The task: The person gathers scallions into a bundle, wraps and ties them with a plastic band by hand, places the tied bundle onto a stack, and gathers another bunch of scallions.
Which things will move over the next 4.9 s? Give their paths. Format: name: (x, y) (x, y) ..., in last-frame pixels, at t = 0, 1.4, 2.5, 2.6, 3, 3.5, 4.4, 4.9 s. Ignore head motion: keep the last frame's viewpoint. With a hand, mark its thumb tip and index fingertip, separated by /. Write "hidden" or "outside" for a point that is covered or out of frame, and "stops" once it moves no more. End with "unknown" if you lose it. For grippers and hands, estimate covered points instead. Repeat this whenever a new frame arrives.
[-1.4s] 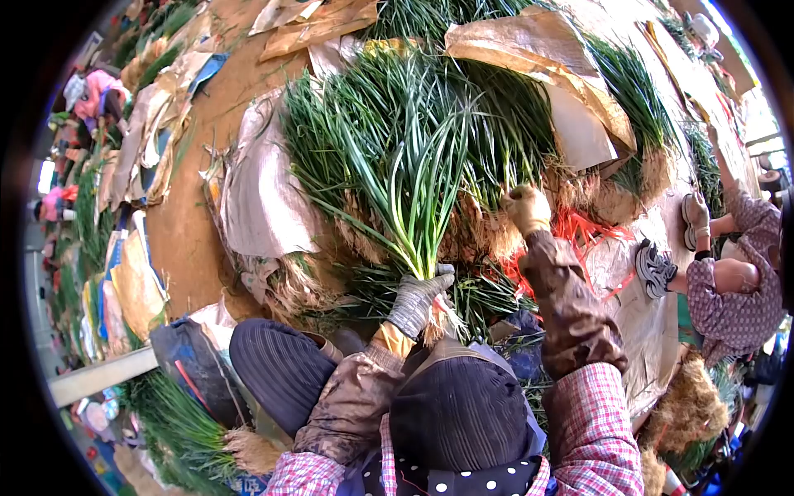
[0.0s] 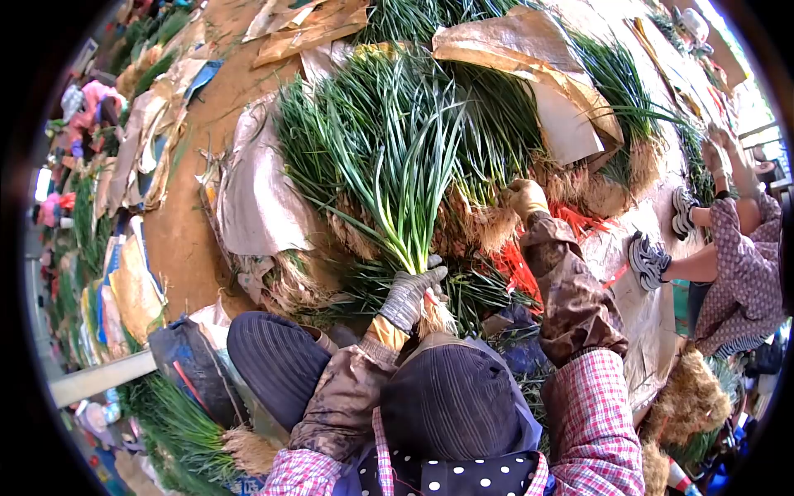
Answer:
bunch of green scallions: (408, 208) (419, 218) (388, 210) (389, 208) (405, 213) (422, 223) (392, 213) (403, 217)
left hand: (443, 270)/(441, 261) (453, 270)/(446, 266) (436, 261)/(430, 245) (438, 263)/(431, 248) (453, 269)/(449, 264) (454, 278)/(448, 274) (441, 265)/(435, 256) (438, 269)/(433, 269)
right hand: (502, 194)/(508, 192) (457, 251)/(456, 255) (504, 218)/(516, 198) (494, 194)/(508, 177) (461, 241)/(462, 240) (465, 262)/(463, 266) (473, 251)/(479, 255) (435, 244)/(430, 250)

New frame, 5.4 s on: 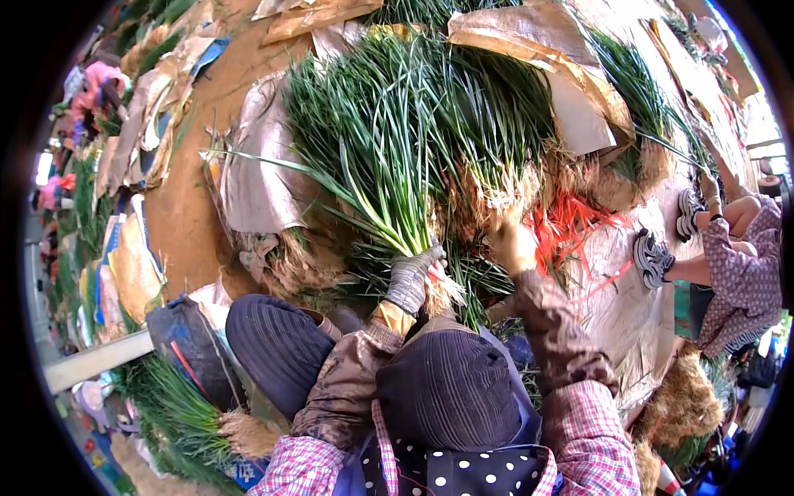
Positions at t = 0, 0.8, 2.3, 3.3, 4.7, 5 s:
bunch of green scallions: (392, 201) (403, 191) (430, 205) (338, 185) (402, 209) (401, 208)
left hand: (441, 250)/(436, 247) (442, 247)/(442, 233) (461, 272)/(450, 269) (408, 227)/(407, 214) (433, 268)/(436, 257) (432, 265)/(430, 256)
right hand: (494, 229)/(497, 225) (508, 187)/(518, 186) (455, 240)/(456, 239) (472, 190)/(486, 189) (449, 278)/(456, 276) (451, 233)/(466, 228)

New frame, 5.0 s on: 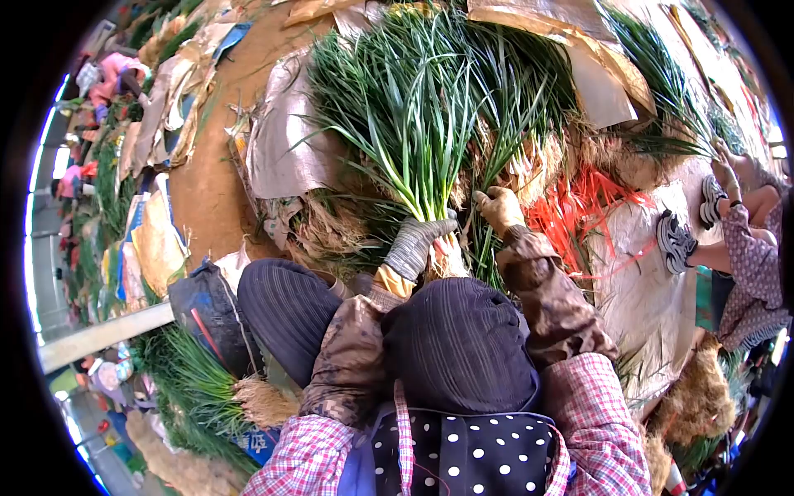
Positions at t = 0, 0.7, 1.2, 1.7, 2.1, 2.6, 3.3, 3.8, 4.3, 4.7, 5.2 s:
bunch of green scallions: (423, 166) (400, 155) (434, 162) (437, 163) (448, 162) (422, 156) (430, 157) (423, 150) (423, 156) (431, 163) (431, 164)
left hand: (453, 223)/(451, 215) (448, 204)/(454, 190) (475, 219)/(483, 213) (470, 223)/(467, 213) (474, 228)/(481, 221) (466, 218)/(465, 209) (469, 217)/(468, 211) (454, 209)/(465, 201) (465, 213)/(469, 207) (469, 221)/(472, 211) (469, 222)/(470, 216)
right hand: (473, 196)/(488, 194) (512, 183)/(517, 176) (482, 248)/(484, 247) (473, 185)/(463, 184) (481, 206)/(479, 210) (504, 176)/(518, 173) (478, 183)/(459, 182) (479, 251)/(486, 242) (510, 178)/(517, 180) (494, 196)/(480, 200) (468, 206)/(463, 206)

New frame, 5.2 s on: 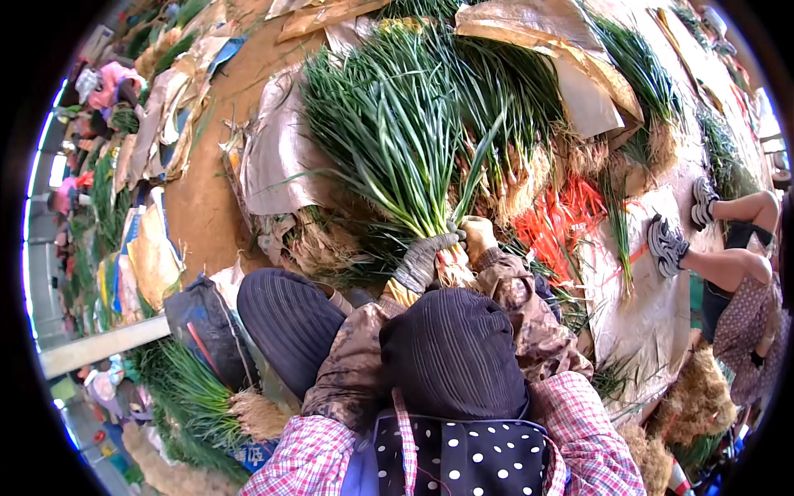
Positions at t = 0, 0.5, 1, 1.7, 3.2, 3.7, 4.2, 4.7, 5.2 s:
bunch of green scallions: (418, 181) (430, 186) (403, 171) (420, 180) (416, 181) (404, 175) (416, 179) (415, 180) (409, 171)
left hand: (456, 237)/(458, 231) (459, 253)/(459, 243) (447, 229)/(453, 211) (460, 235)/(463, 226) (442, 238)/(452, 228) (442, 231)/(451, 232) (453, 236)/(459, 225) (452, 239)/(449, 235) (450, 233)/(456, 222)
right hand: (456, 221)/(451, 220) (478, 219)/(469, 222) (476, 255)/(484, 244) (478, 232)/(468, 231) (463, 227)/(467, 222) (511, 175)/(516, 176) (475, 222)/(468, 228) (458, 205)/(456, 208) (478, 239)/(479, 239)

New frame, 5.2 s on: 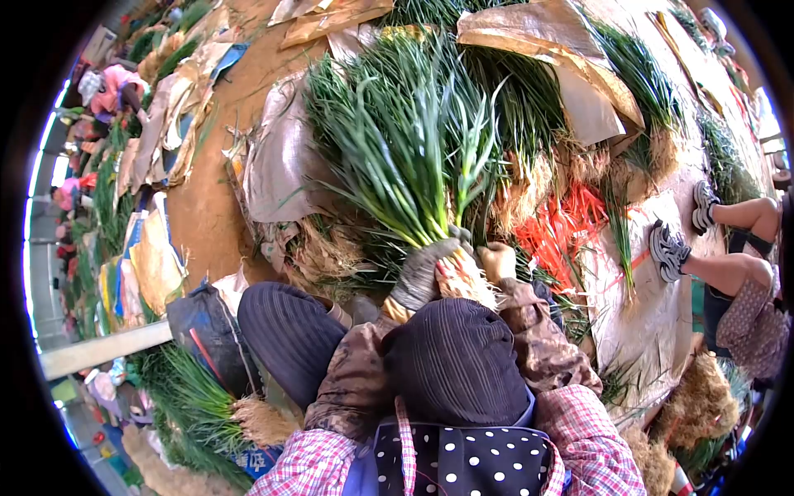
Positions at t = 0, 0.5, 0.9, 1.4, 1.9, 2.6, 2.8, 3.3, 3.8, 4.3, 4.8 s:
bunch of green scallions: (413, 181) (361, 187) (397, 183) (416, 189) (407, 184) (411, 191) (410, 191) (393, 186) (399, 189) (412, 190) (409, 190)
left hand: (454, 243)/(459, 231) (411, 216)/(417, 211) (449, 231)/(454, 221) (456, 246)/(463, 235) (450, 239)/(457, 229) (455, 243)/(461, 234) (450, 245)/(455, 234) (437, 236)/(454, 224) (444, 241)/(452, 226) (459, 247)/(459, 243) (444, 247)/(451, 241)
right hand: (480, 248)/(482, 248) (514, 197)/(518, 187) (490, 185)/(493, 184) (473, 235)/(469, 238) (498, 196)/(506, 194) (465, 216)/(461, 215) (467, 204)/(453, 206) (474, 276)/(476, 275) (491, 183)/(498, 182) (461, 213)/(462, 216) (461, 198)/(452, 203)

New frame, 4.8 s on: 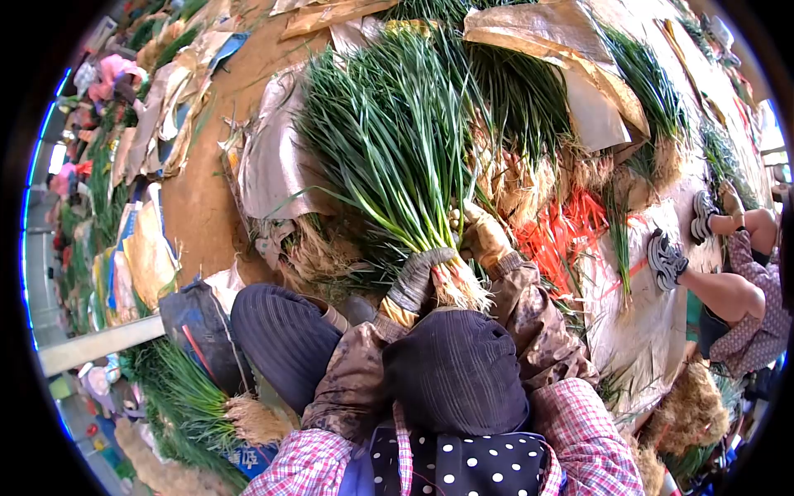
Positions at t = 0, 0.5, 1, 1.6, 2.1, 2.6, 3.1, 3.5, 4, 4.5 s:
left hand: (445, 253)/(452, 246) (447, 252)/(459, 241) (443, 248)/(451, 234) (453, 252)/(459, 237) (445, 247)/(454, 235) (449, 248)/(458, 254) (450, 258)/(465, 242) (452, 246)/(460, 224) (454, 249)/(459, 250) (456, 254)/(455, 247)
right hand: (464, 202)/(454, 207) (473, 301)/(478, 298) (477, 206)/(484, 202) (472, 250)/(471, 248) (497, 180)/(503, 182) (465, 215)/(461, 216) (471, 245)/(472, 246) (518, 150)/(528, 149) (470, 228)/(468, 231) (464, 224)/(461, 228)

